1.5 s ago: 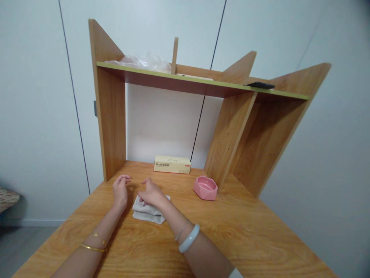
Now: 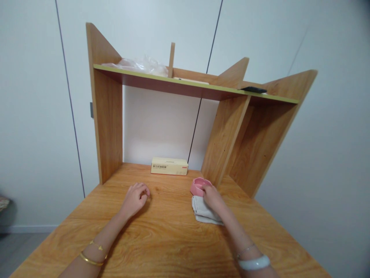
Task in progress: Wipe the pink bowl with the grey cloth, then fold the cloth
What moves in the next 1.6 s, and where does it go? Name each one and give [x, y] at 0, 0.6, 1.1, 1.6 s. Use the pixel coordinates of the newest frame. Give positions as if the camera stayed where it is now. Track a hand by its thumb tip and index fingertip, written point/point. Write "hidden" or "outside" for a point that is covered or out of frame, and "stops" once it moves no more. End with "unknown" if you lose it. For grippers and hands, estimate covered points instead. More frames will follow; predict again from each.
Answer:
right hand: [206, 191]/[200, 190] [198, 206]/[202, 206] [197, 213]/[197, 210] [189, 206]/[189, 202]

